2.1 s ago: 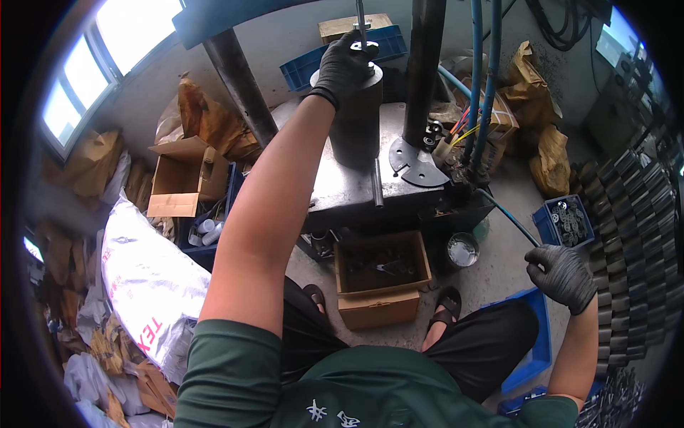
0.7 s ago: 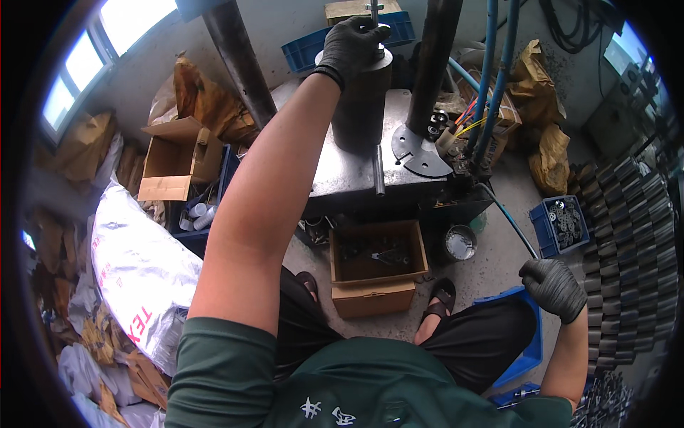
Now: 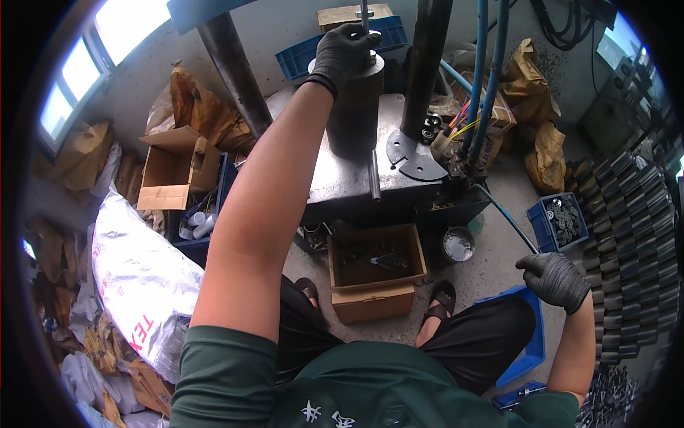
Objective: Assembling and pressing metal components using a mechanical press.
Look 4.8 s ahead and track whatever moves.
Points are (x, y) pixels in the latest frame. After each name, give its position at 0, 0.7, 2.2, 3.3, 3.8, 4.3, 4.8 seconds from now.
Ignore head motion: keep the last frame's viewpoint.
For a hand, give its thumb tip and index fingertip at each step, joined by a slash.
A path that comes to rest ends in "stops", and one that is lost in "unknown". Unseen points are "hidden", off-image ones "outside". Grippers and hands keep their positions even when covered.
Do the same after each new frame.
steel shaft with disc weights: (364, 30) (364, 30) (363, 34) (399, 246) (371, 216) (386, 232) (411, 256)
blue press lever with ball knob: (511, 221) (510, 219) (518, 155) (528, 208) stops
left hand: (380, 39)/(366, 32) (381, 40)/(368, 35) (372, 48)/(364, 30) (389, 230)/(401, 207) (378, 221)/(384, 193) (386, 229)/(391, 206) (394, 208)/(398, 193)
right hand: (529, 274)/(523, 264) (532, 267)/(526, 256) (548, 81)/(551, 82) (414, 201)/(387, 217) (444, 210)/(417, 204) (416, 205)/(401, 211) (431, 227)/(415, 238)

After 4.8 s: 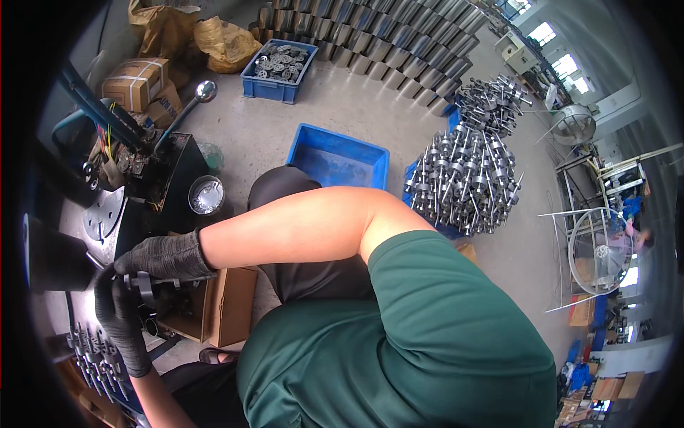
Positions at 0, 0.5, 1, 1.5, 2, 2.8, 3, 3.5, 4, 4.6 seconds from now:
steel shaft with disc weights: (158, 285) (339, 167) (515, 179) (494, 179) hidden hidden hidden hidden hidden hidden
left hand: (116, 281)/(110, 266) (116, 294)/(106, 280) (122, 300)/(118, 284) (122, 307)/(117, 290) (131, 310)/(118, 291) (78, 339)/(69, 344) (79, 331)/(75, 336) stops
right hand: (124, 266)/(133, 284) (339, 137)/(308, 101) (520, 154)/(530, 152) (506, 159)/(511, 170) (419, 98)/(422, 99) (185, 265)/(174, 263) (211, 289)/(203, 282) (202, 273)/(190, 269) (201, 274)/(189, 269) (194, 288)/(185, 277)

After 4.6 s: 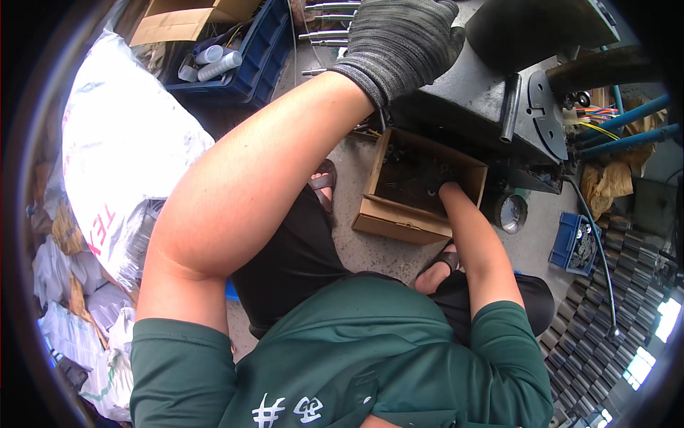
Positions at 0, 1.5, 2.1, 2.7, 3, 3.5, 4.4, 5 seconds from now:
small metal cam ring: hidden hidden hidden hidden hidden hidden (483, 180) (526, 165)
handful of small metal rings: hidden hidden hidden hidden hidden hidden (492, 184) (552, 124)
left hand: (454, 24)/(428, 14) (445, 21)/(419, 13) (442, 23)/(419, 18) (444, 24)/(422, 14) (440, 21)/(418, 11) (443, 23)/(432, 9) (439, 33)/(431, 12) (416, 15)/outside
right hand: (412, 170)/(419, 155) (420, 185)/(429, 162) (409, 191)/(415, 176) (424, 184)/(430, 166) (418, 183)/(422, 163) (416, 182)/(423, 158) (481, 186)/(482, 172) (543, 121)/(544, 110)

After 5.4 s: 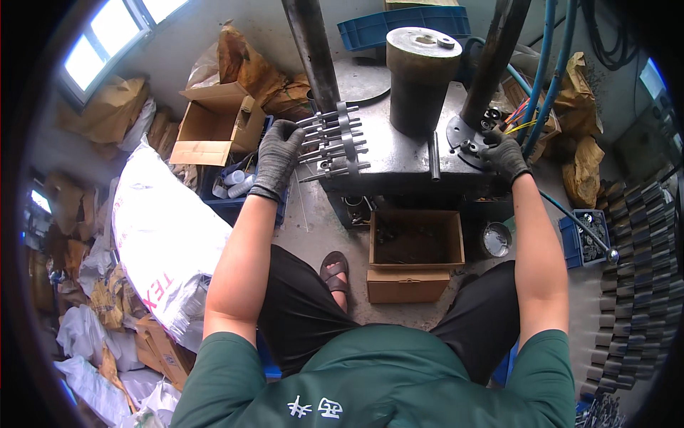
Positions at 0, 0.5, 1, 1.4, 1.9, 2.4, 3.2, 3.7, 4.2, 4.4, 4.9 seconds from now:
steel shaft with disc weights: (331, 153) (331, 150) (348, 140) (353, 138) (348, 137) (322, 98) (405, 141) (417, 151) (411, 146) (407, 142) (420, 49)
small metal cam ring: (486, 169) (505, 144) (514, 157) (475, 158) (489, 172) (514, 176) (487, 118) (446, 41) stops
left hand: (302, 130)/(297, 128) (316, 150)/(317, 151) (343, 137)/(338, 134) (366, 140)/(357, 128) (363, 136)/(354, 125) (339, 93)/(327, 88) (378, 118)/(404, 120) (396, 120)/(427, 137) (412, 140)/(426, 144) (426, 169)/(431, 148) (444, 79)/(429, 53)
right hand: (482, 148)/(482, 134) (511, 147)/(508, 132) (513, 159)/(512, 149) (476, 163)/(471, 159) (487, 178)/(482, 176) (511, 184)/(506, 167) (494, 125)/(493, 112) (448, 40)/(452, 36) (464, 69)/(464, 56) (469, 172)/(467, 164) (436, 239)/(442, 241)

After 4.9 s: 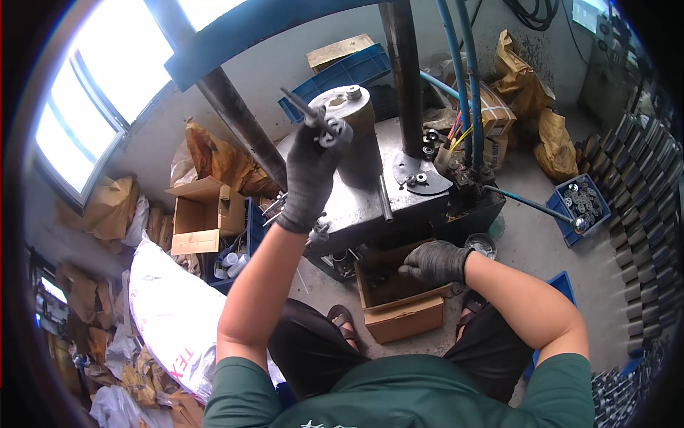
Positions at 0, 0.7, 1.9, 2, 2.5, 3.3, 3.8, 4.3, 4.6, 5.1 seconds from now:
blue press lever with ball knob: (531, 203) (531, 203) (518, 201) (511, 204) (511, 215) (520, 188) (520, 179) (511, 212) stops
steel shaft with disc weights: (321, 121) (335, 69) (344, 66) (341, 66) (344, 65) (345, 66) stops
left hand: (349, 138)/(332, 118) (349, 76)/(338, 62) (361, 75)/(343, 62) (357, 74)/(340, 62) (362, 74)/(341, 60) (360, 73)/(348, 67) stops
right hand: (404, 273)/(414, 272) (416, 294)/(421, 288) (544, 229)/(540, 208) (538, 250)/(533, 232) (533, 268)/(541, 265) (552, 154)/(550, 142) (549, 134)/(547, 119) (541, 256)/(538, 249) (544, 252)/(539, 244) (545, 251)/(538, 243)

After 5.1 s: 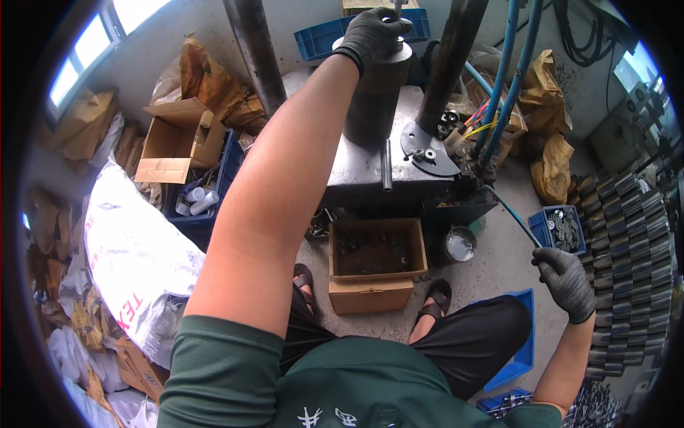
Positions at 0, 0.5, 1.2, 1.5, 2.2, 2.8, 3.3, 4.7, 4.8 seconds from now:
blue press lever with ball knob: (516, 218) (516, 222) (537, 172) (531, 158) (535, 216) stops
steel shaft with disc weights: (398, 17) (396, 19) (397, 17) (393, 17) (436, 238) (403, 235) (378, 190) (556, 348) (557, 357)
small metal cam ring: hidden hidden hidden hidden hidden (400, 207) hidden (582, 324) (583, 331)
left hand: (409, 31)/(397, 22) (391, 36)/(401, 35) (415, 31)/(399, 22) (405, 34)/(395, 16) (413, 227)/(443, 198) (403, 213)/(410, 188) (384, 201)/(391, 172) (401, 211)/(415, 197) (398, 211)/(412, 197)
right hand: (539, 270)/(533, 260) (537, 278)/(530, 268) (581, 115)/(581, 109) (567, 93)/(570, 90) (478, 237)/(467, 220) (425, 188)/(393, 200) (460, 194)/(434, 187) (568, 348)/(585, 314) (573, 353)/(589, 324)

